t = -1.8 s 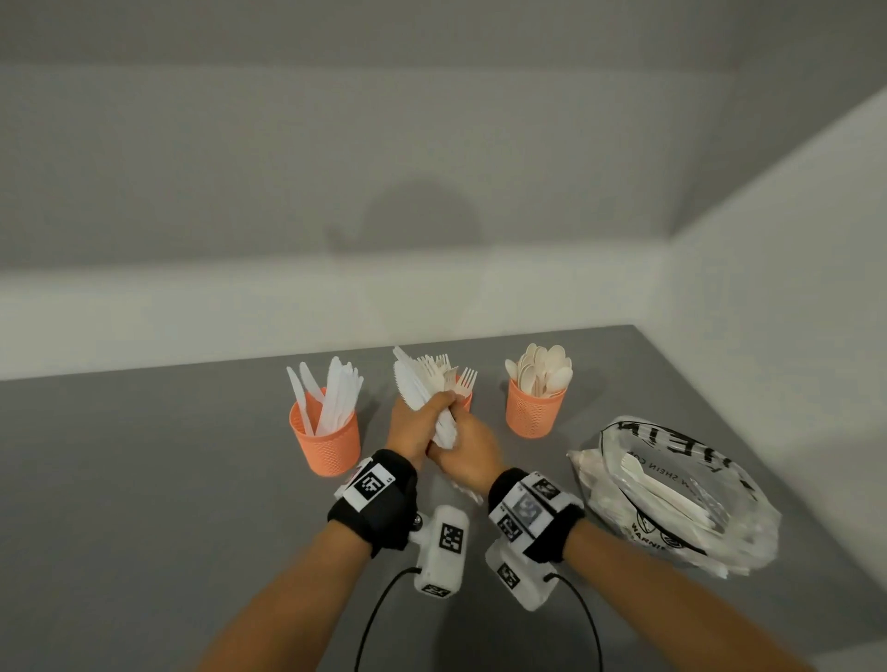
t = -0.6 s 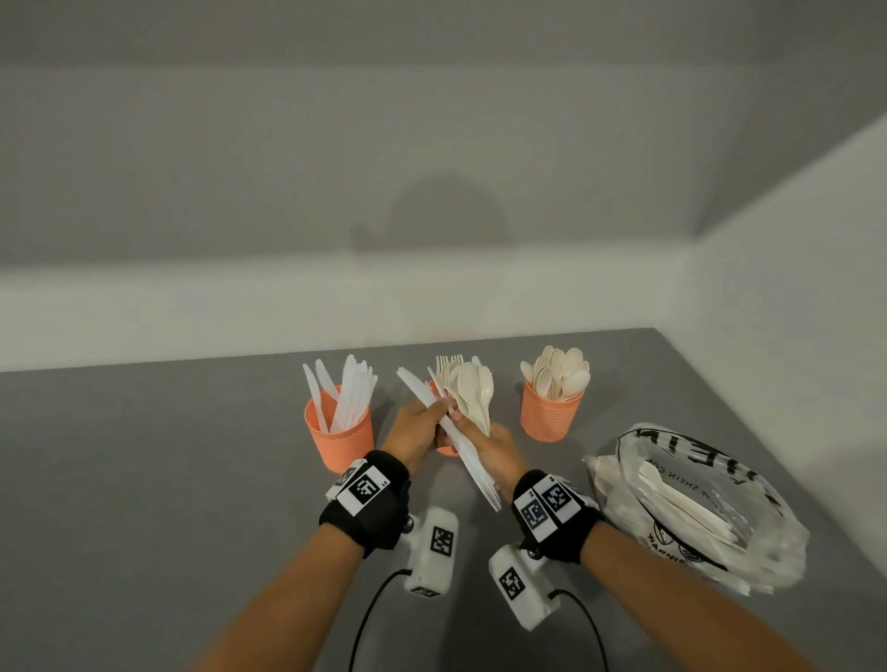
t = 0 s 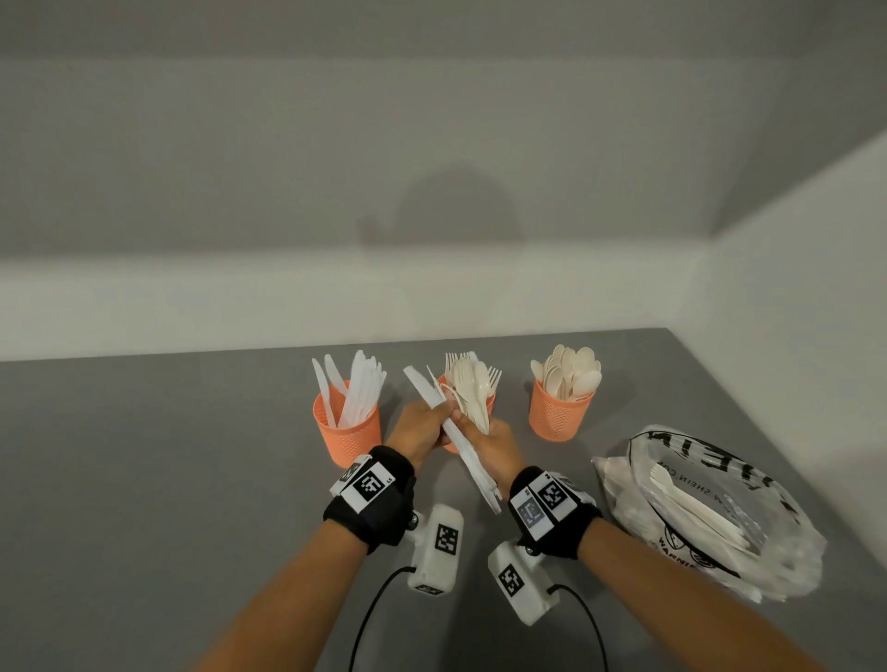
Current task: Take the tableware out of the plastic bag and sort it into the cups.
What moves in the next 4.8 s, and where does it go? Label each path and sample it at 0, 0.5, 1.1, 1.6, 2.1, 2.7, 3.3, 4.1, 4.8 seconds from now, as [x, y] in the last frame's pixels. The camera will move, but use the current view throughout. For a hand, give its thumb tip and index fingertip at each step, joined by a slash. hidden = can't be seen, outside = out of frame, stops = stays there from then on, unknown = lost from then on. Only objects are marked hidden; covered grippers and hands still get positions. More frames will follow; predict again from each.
bunch of white plastic knives: [452, 431] [406, 415] [330, 341] [349, 385] hidden hidden hidden hidden hidden
white plastic knife: hidden hidden hidden hidden hidden [449, 386] [421, 395] [336, 386] hidden
left hand: [451, 401]/[465, 409] [406, 377]/[417, 377] [348, 315]/[349, 344] [351, 359]/[353, 361] [409, 342]/[393, 325] [458, 355]/[467, 377] [391, 353]/[399, 360] [333, 386]/[332, 368] [427, 369]/[431, 377]
right hand: [451, 412]/[445, 411] [465, 401]/[455, 426] [450, 402]/[450, 409] [439, 414]/[440, 418] [448, 406]/[442, 410] [445, 400]/[445, 423] [437, 406]/[425, 404] [455, 410]/[439, 406] [447, 414]/[444, 395]

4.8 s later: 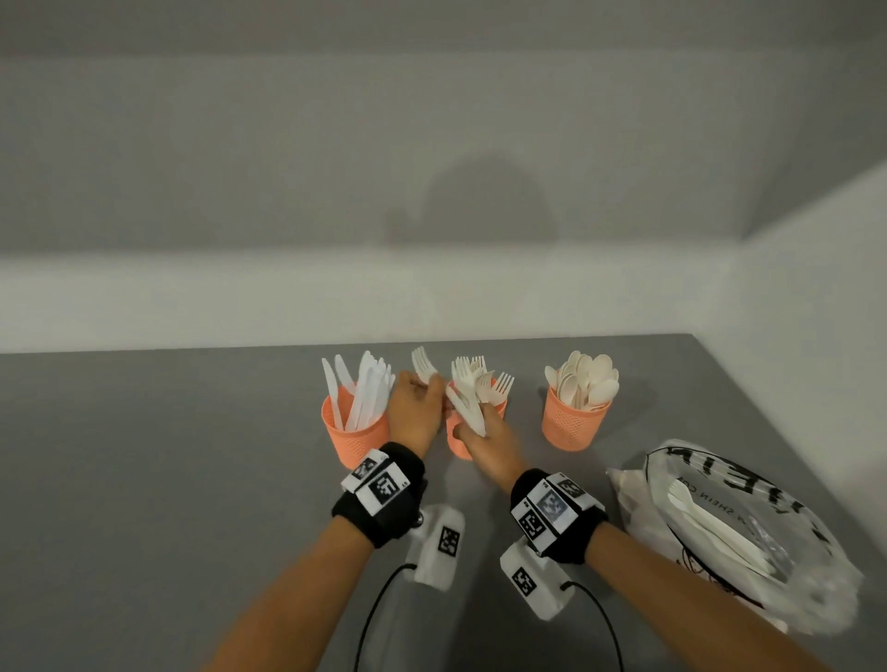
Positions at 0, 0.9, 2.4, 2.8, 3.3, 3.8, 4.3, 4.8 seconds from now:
printed plastic bag: [741, 533] [741, 533] [741, 533] [741, 533] [741, 533] [741, 533] [741, 533] [722, 535]
bunch of white plastic cutlery: [468, 413] [466, 411] [628, 355] [612, 359] [579, 370] hidden hidden hidden
bunch of white plastic forks: hidden [452, 407] [435, 362] [451, 362] [467, 383] hidden hidden hidden
left hand: [434, 375]/[438, 384] [470, 385]/[479, 388] [427, 318]/[448, 342] [439, 322]/[460, 343] [467, 362]/[463, 365] [487, 373]/[471, 354] [604, 369]/[614, 353] [671, 491]/[664, 471]
right hand: [454, 422]/[451, 402] [484, 408]/[470, 426] [623, 358]/[624, 335] [600, 359]/[601, 345] [574, 367]/[579, 339] [569, 364]/[579, 353] [653, 413]/[655, 438] [680, 537]/[679, 485]

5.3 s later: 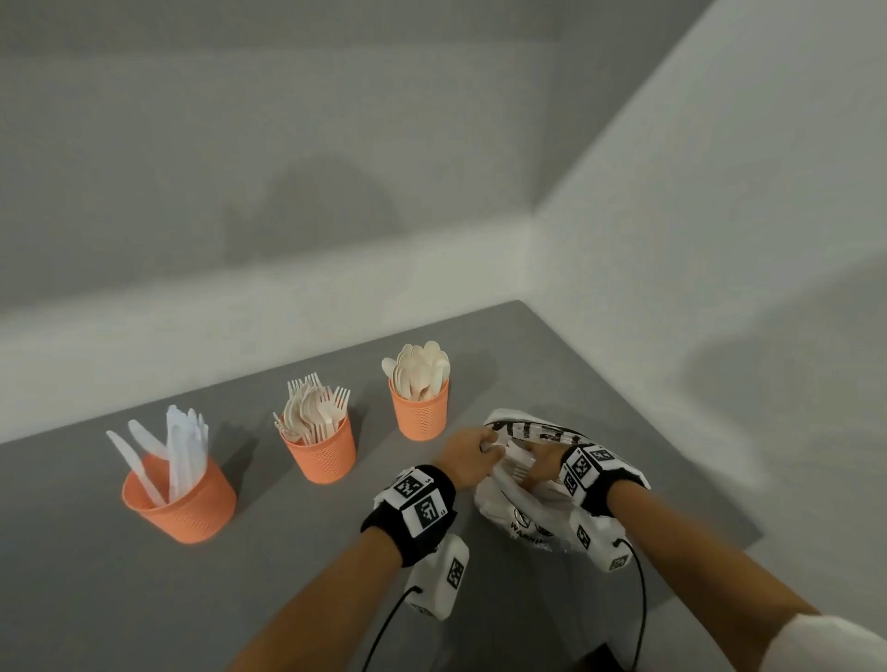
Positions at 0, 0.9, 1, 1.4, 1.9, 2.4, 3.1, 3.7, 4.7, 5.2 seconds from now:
bunch of white plastic cutlery: [516, 457] [526, 447] [528, 443] [523, 429] [533, 342] [397, 390] [317, 435] [312, 454] [305, 463] [298, 453]
few white plastic knives: hidden hidden hidden hidden hidden hidden hidden hidden [265, 467] [69, 419]
left hand: [499, 445]/[494, 437] [478, 438]/[478, 448] [479, 438]/[481, 449] [481, 435]/[486, 428] [448, 399]/[456, 412] [374, 432]/[393, 426] [337, 456]/[333, 485] [279, 430]/[278, 431] [261, 444]/[258, 458] [49, 405]/[60, 388]
right hand: [515, 494]/[512, 439] [519, 476]/[519, 454] [517, 472]/[516, 449] [511, 443]/[519, 435] [507, 314]/[515, 328] [362, 372]/[374, 381] [285, 428]/[277, 456] [280, 450]/[288, 469] [273, 469]/[268, 466] [272, 447]/[254, 462]

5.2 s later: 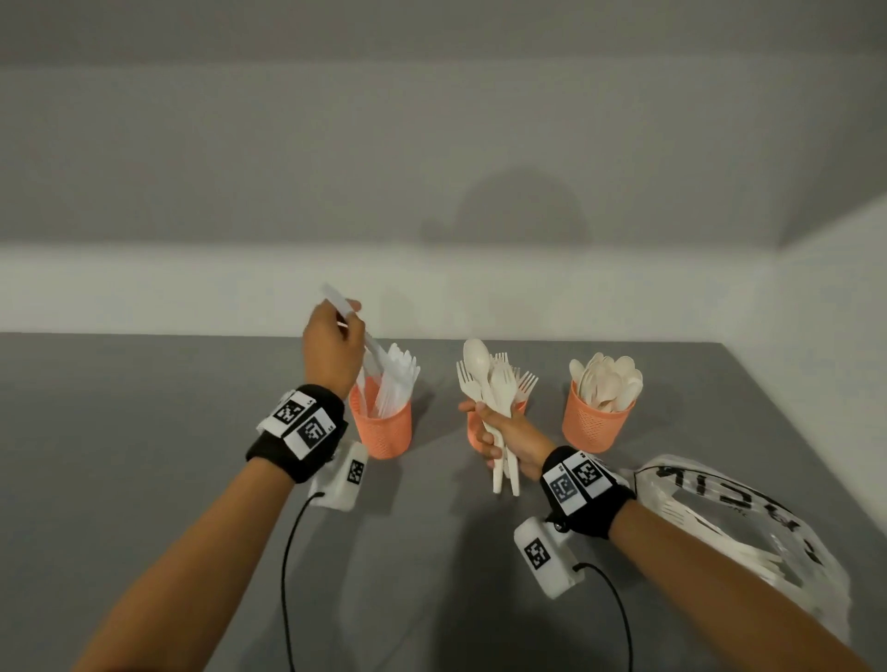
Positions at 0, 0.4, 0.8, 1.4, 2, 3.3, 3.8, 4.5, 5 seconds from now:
bunch of white plastic cutlery: [493, 414] [502, 411] [503, 414] [506, 403] [513, 411] [542, 431] [551, 448] [660, 355] [622, 376]
few white plastic knives: [356, 327] [375, 376] hidden hidden hidden hidden hidden hidden hidden
bunch of white plastic forks: hidden hidden hidden hidden [444, 399] [478, 402] [503, 413] [474, 336] [495, 373]
left hand: [350, 313]/[355, 304] [361, 366]/[366, 330] [405, 349]/[407, 336] [503, 380]/[493, 386] [448, 386]/[444, 377] [512, 377]/[506, 397] [539, 407]/[537, 412] [464, 296]/[485, 327] [496, 355]/[488, 367]
right hand: [474, 401]/[457, 408] [484, 398]/[465, 400] [482, 404]/[470, 409] [494, 398]/[486, 401] [502, 388]/[484, 402] [534, 397]/[493, 433] [529, 431]/[522, 439] [664, 343]/[657, 333] [615, 373]/[616, 352]

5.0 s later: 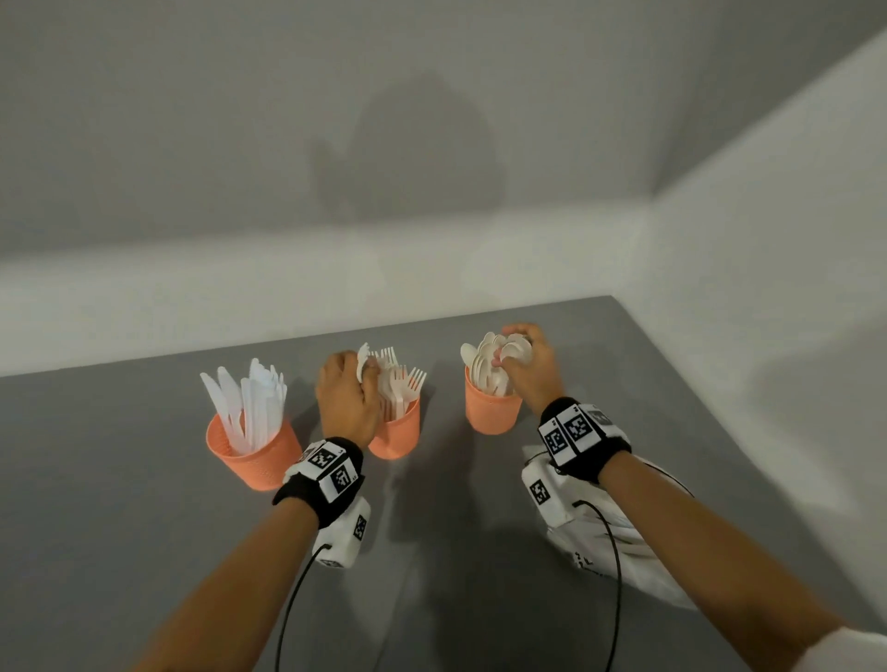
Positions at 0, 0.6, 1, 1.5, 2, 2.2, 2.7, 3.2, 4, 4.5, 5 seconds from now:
bunch of white plastic cutlery: hidden hidden hidden hidden [573, 483] [575, 472] [590, 484] [601, 488] [625, 461] [536, 399] [428, 415]
left hand: [369, 361]/[368, 371] [378, 382]/[376, 344] [426, 357]/[399, 314] [568, 473]/[567, 473] [553, 476]/[547, 448] [552, 471]/[550, 442] [552, 468]/[548, 441] [547, 457]/[544, 434] [562, 470]/[575, 449] [456, 425]/[491, 450] [426, 435]/[424, 440]
right hand: [502, 359]/[500, 335] [485, 366]/[494, 338] [501, 349]/[498, 340] [608, 526]/[590, 469] [583, 521]/[568, 465] [582, 517]/[578, 453] [602, 519]/[592, 471] [613, 523]/[604, 470] [589, 467]/[598, 466] [505, 378]/[521, 388] [399, 424]/[390, 435]

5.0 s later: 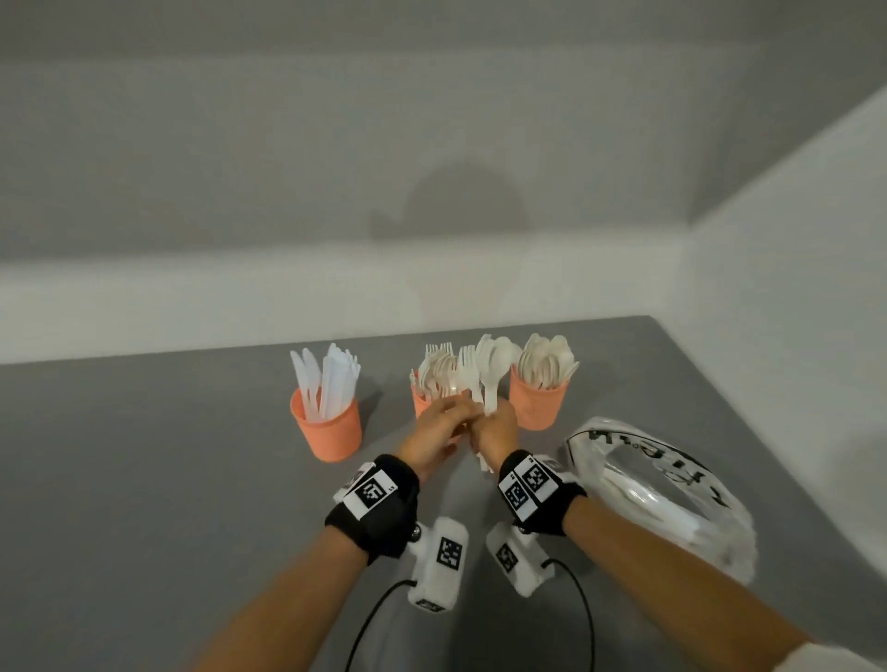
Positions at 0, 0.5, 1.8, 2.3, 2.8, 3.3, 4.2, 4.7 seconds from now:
bunch of white plastic cutlery: [486, 392] [448, 426] [465, 417] [472, 416] [472, 416] [482, 417] [477, 420] [468, 420]
bunch of white plastic forks: hidden hidden [431, 404] [425, 408] [425, 426] [404, 420] [399, 416] [421, 426]
left hand: [487, 405]/[482, 414] [461, 398]/[471, 414] [443, 385]/[443, 399] [419, 381]/[431, 388] [450, 391]/[455, 407] [414, 393]/[422, 396] [412, 385]/[418, 398] [455, 396]/[453, 413]
right hand: [459, 400]/[453, 408] [422, 438]/[421, 446] [445, 397]/[437, 422] [453, 400]/[436, 413] [452, 399]/[445, 422] [464, 399]/[450, 418] [458, 409]/[443, 409] [455, 390]/[443, 440]

